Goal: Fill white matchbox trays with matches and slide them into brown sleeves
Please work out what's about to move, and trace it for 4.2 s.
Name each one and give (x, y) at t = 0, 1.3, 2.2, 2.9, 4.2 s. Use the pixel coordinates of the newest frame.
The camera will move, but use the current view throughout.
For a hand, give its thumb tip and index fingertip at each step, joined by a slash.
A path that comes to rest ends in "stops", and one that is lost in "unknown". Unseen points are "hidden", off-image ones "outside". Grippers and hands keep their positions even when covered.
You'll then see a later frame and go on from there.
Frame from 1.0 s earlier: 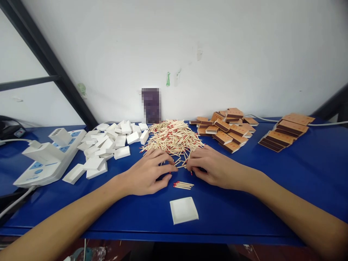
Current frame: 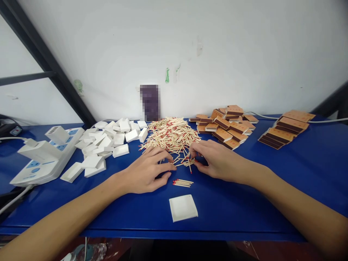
left hand: (171, 173)/(177, 172) (173, 179)/(183, 171) (172, 176)/(183, 171) (169, 174)/(179, 172) (174, 185)/(182, 173)
right hand: (199, 161)/(197, 162) (199, 168)/(192, 172) (193, 170)/(185, 173) (187, 174)/(191, 175) (185, 185)/(190, 180)

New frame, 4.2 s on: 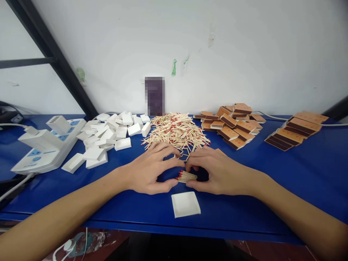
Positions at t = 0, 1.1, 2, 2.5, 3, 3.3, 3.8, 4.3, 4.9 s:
bunch of red-tipped matches: (186, 177) (183, 172) (181, 169) (182, 169) (185, 182) (183, 203) (186, 206) (187, 208) (183, 201)
left hand: (177, 181)/(185, 169) (178, 175)/(172, 172) (174, 174)/(169, 172) (175, 173)/(170, 171) (177, 183)/(170, 184) (177, 205)/(173, 202) (165, 214)/(173, 206) (175, 206)/(175, 208) (176, 217)/(175, 201)
right hand: (187, 182)/(193, 176) (185, 175)/(190, 178) (181, 171)/(184, 174) (180, 171)/(184, 172) (185, 184)/(189, 190) (190, 202)/(195, 211) (196, 206)/(192, 216) (197, 209)/(189, 215) (187, 201)/(185, 208)

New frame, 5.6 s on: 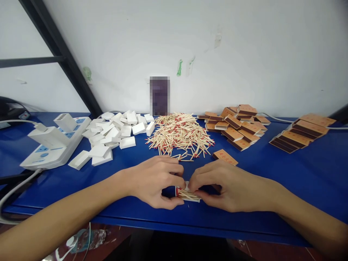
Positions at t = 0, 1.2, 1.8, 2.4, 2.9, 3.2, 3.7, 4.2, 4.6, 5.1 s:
bunch of red-tipped matches: hidden hidden hidden hidden hidden hidden (179, 158) (179, 161) (180, 162) (180, 165)
left hand: (182, 201)/(181, 193) (186, 199)/(180, 189) (188, 205)/(178, 190) (182, 183)/(182, 182) (169, 153)/(172, 156) (170, 154)/(173, 157) (176, 165)/(174, 156) (176, 165)/(175, 162) (172, 159)/(173, 160) (168, 163)/(175, 161)
right hand: (200, 193)/(192, 201) (192, 192)/(194, 193) (195, 194)/(195, 194) (197, 203)/(192, 192) (196, 208)/(192, 200) (197, 205)/(196, 199) (191, 164)/(186, 162) (186, 161)/(182, 161) (187, 162)/(184, 166) (185, 167)/(183, 167)

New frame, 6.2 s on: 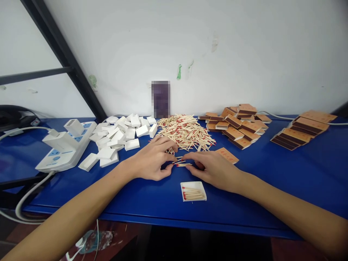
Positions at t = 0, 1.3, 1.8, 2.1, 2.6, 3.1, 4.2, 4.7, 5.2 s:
bunch of red-tipped matches: (183, 165) (185, 165) (188, 170) (185, 173) (184, 170) (179, 168) (184, 170) stops
left hand: (173, 165)/(177, 164) (174, 162)/(179, 165) (180, 165)/(180, 167) (183, 167)/(178, 166) (185, 162)/(182, 167) (167, 157)/(172, 158) (180, 165)/(179, 166) (175, 170)/(179, 168) (175, 169)/(184, 168)
right hand: (188, 165)/(182, 161) (192, 164)/(184, 161) (195, 170)/(196, 172) (192, 173)/(194, 175) (186, 170)/(187, 172) (184, 168)/(183, 169) (187, 170)/(187, 170) (188, 168)/(189, 171) (205, 155)/(194, 152)

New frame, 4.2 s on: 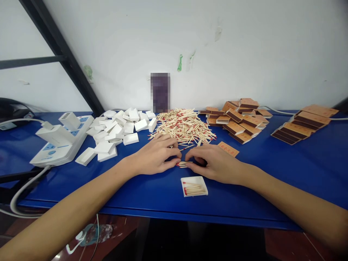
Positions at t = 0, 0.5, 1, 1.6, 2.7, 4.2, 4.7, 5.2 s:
left hand: (180, 160)/(179, 160) (174, 164)/(179, 162) (174, 163)/(183, 162) (174, 155)/(182, 155) (176, 158)/(185, 159) (179, 161)/(181, 160) (177, 156)/(182, 155) (182, 169)/(191, 161)
right hand: (186, 164)/(187, 165) (188, 162)/(189, 165) (205, 149)/(194, 146) (196, 151)/(192, 153) (197, 152)/(197, 154) (196, 154)/(195, 156) (192, 153)/(186, 154) (205, 156)/(200, 159)

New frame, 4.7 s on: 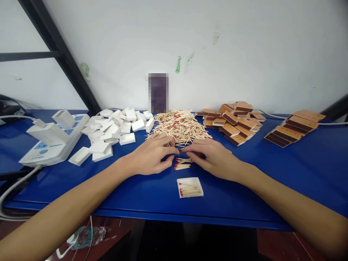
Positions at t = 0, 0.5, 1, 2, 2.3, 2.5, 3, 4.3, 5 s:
bunch of red-tipped matches: (183, 165) (184, 164) (184, 164) (183, 167) (182, 167) (182, 167) (183, 164) (192, 174) (189, 181)
left hand: (174, 157)/(179, 156) (179, 170)/(187, 162) (178, 168)/(185, 162) (177, 165)/(180, 162) (178, 172)/(181, 161) (180, 171)/(179, 163) (180, 165)/(177, 164) (189, 178)/(179, 176) (188, 198)/(182, 177)
right hand: (188, 154)/(183, 156) (201, 158)/(197, 160) (199, 157)/(200, 160) (188, 157)/(190, 162) (186, 162)/(187, 165) (188, 163)/(187, 168) (189, 166)/(188, 165) (194, 177)/(202, 181) (192, 185)/(185, 184)

